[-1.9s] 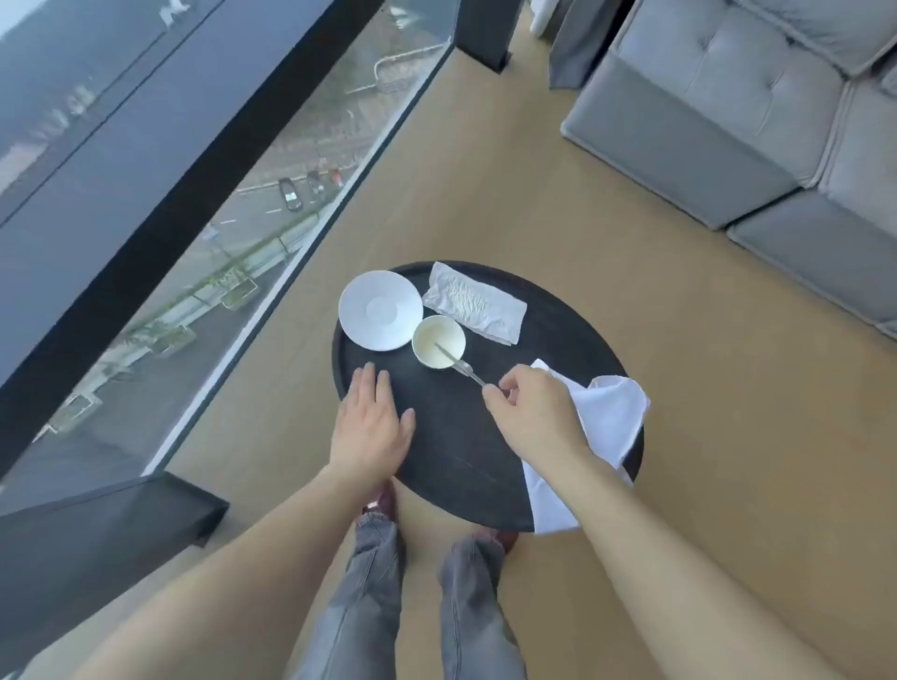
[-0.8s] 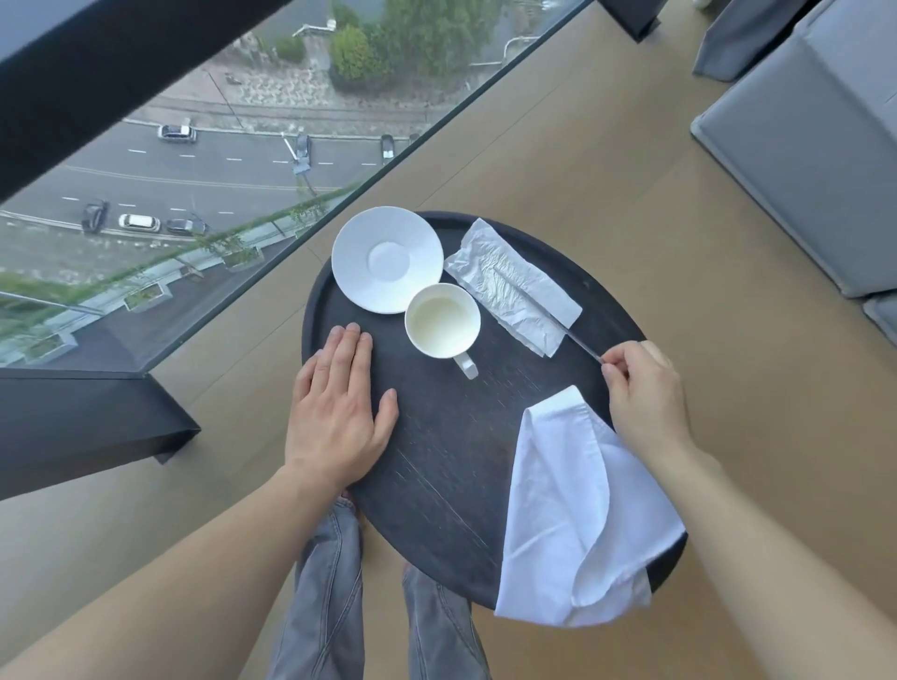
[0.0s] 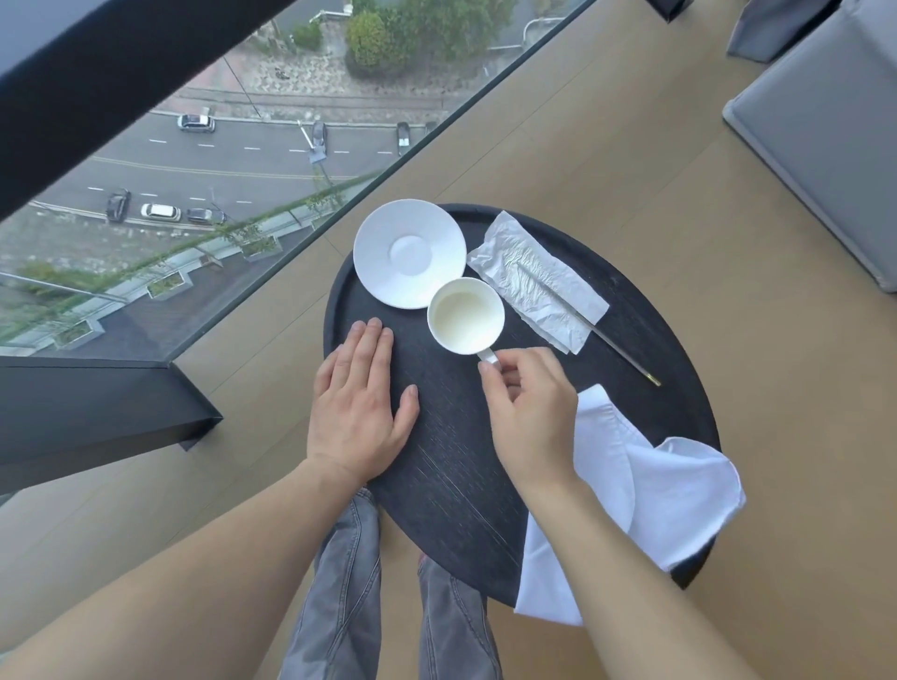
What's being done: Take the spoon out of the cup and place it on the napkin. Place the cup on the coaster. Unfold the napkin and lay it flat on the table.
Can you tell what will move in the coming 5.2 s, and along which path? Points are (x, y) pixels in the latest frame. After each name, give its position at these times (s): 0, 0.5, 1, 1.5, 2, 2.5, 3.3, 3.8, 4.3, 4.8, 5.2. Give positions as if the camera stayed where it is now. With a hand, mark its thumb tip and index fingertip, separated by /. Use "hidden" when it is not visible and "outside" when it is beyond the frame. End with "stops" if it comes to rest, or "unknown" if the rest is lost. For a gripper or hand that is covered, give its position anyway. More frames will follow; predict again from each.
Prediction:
white cup with handle: (465, 317) (440, 256) (410, 236) stops
white cloth napkin: (631, 499) (631, 499) (631, 499) (631, 499) (631, 499) (640, 555) outside hidden (564, 573) (518, 523) (507, 473)
left hand: (406, 382)/(376, 331) (406, 381)/(377, 332) (404, 381)/(377, 332) (405, 383)/(376, 331) (598, 425)/(613, 387) (620, 474)/(568, 450) (473, 677)/(417, 556) unknown
right hand: (490, 365)/(491, 367) (474, 309)/(474, 311) (440, 283)/(442, 285) (462, 303)/(474, 282) (608, 505)/(634, 512) (751, 593)/(736, 606) outside unknown

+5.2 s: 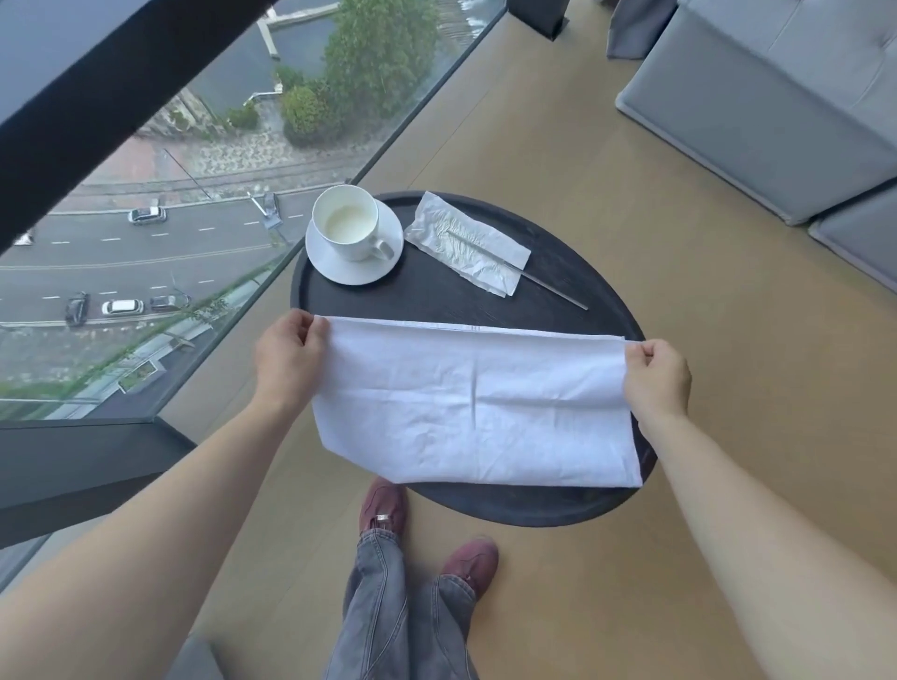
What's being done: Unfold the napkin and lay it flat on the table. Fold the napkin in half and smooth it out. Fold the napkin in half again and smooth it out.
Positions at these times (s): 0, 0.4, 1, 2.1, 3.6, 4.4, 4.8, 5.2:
white cloth napkin: (474, 404) (475, 398) (486, 398) (530, 397) (459, 387) (463, 389) (461, 393) (489, 374)
left hand: (317, 319)/(321, 338) (324, 313)/(315, 326) (486, 415)/(471, 364) (542, 414)/(527, 360) (388, 332)/(383, 313) (437, 363)/(415, 327) (489, 329)/(489, 310) (453, 310)/(418, 300)
right hand: (638, 347)/(631, 363) (633, 339)/(633, 356) (523, 406)/(549, 359) (674, 407)/(684, 441) (393, 445)/(400, 430) (503, 370)/(524, 331) (520, 328)/(526, 317) (562, 335)/(579, 335)

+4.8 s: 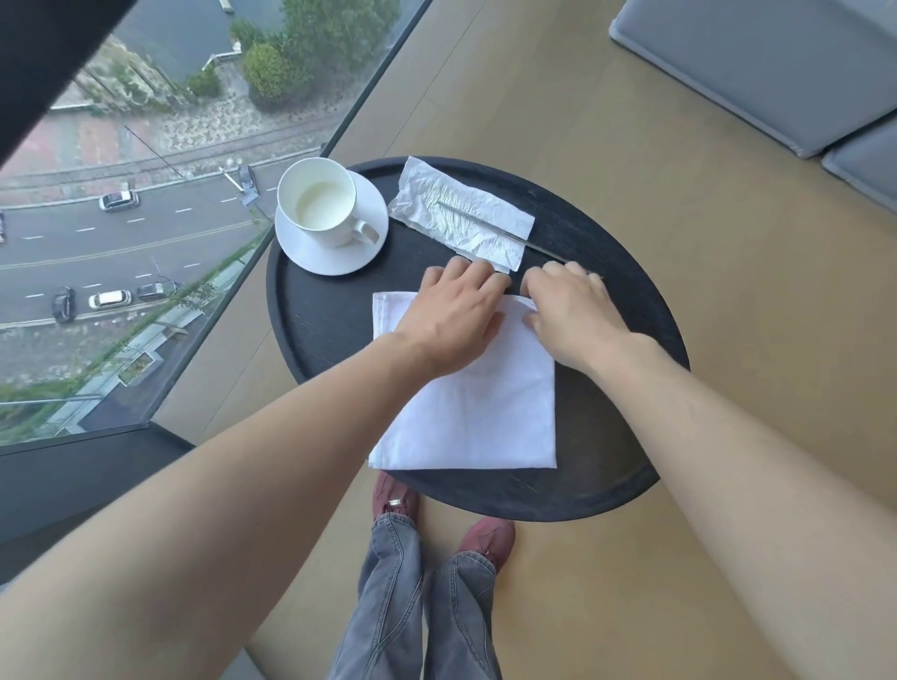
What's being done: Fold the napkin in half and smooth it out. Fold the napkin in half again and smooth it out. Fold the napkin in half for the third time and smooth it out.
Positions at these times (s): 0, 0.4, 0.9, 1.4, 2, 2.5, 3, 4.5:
white cloth napkin: (469, 386) (502, 371) (536, 283) (487, 395) (482, 386) (488, 382) (491, 386) (487, 392)
left hand: (495, 313)/(493, 290) (453, 298)/(413, 292) (418, 298)/(432, 286) (408, 374)/(403, 390) (397, 348)/(378, 356) (479, 398)/(458, 341) (482, 404)/(466, 342) (420, 398)/(392, 339)
right hand: (529, 308)/(535, 294) (583, 320)/(602, 316) (660, 287)/(657, 294) (582, 379)/(582, 391) (575, 351)/(592, 353) (512, 395)/(534, 338) (555, 389)/(588, 363) (475, 419)/(467, 376)

